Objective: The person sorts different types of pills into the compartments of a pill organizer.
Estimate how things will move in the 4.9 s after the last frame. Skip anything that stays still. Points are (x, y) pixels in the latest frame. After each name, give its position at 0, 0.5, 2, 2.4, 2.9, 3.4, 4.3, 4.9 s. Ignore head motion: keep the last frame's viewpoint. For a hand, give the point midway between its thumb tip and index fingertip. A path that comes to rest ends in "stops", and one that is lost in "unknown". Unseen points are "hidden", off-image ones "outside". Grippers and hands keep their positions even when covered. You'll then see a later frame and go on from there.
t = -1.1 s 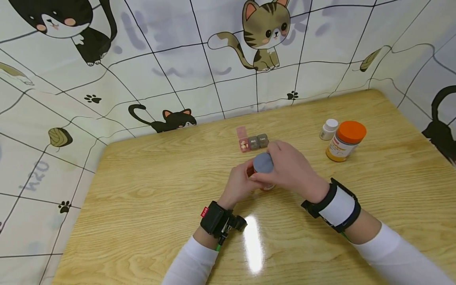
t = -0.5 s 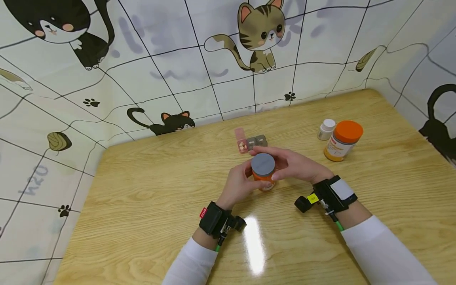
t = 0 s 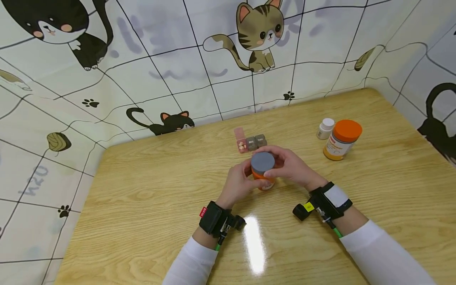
orange pill bottle: (264, 177) (263, 177) (264, 177) (264, 178) (264, 178) (264, 177) (353, 167) (352, 169)
grey bottle cap: (263, 162) (263, 163) (263, 164) (263, 164) (264, 164) (263, 164) (364, 151) (366, 155)
left hand: (270, 171) (268, 171) (270, 171) (270, 172) (268, 170) (270, 172) (258, 179) (252, 174)
right hand: (261, 162) (263, 164) (261, 159) (261, 164) (262, 165) (263, 168) (359, 156) (370, 154)

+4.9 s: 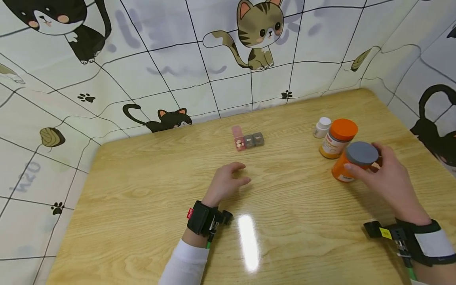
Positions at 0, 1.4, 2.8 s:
left hand: (250, 172) (240, 143) (240, 142)
right hand: (365, 152) (244, 127) (245, 148)

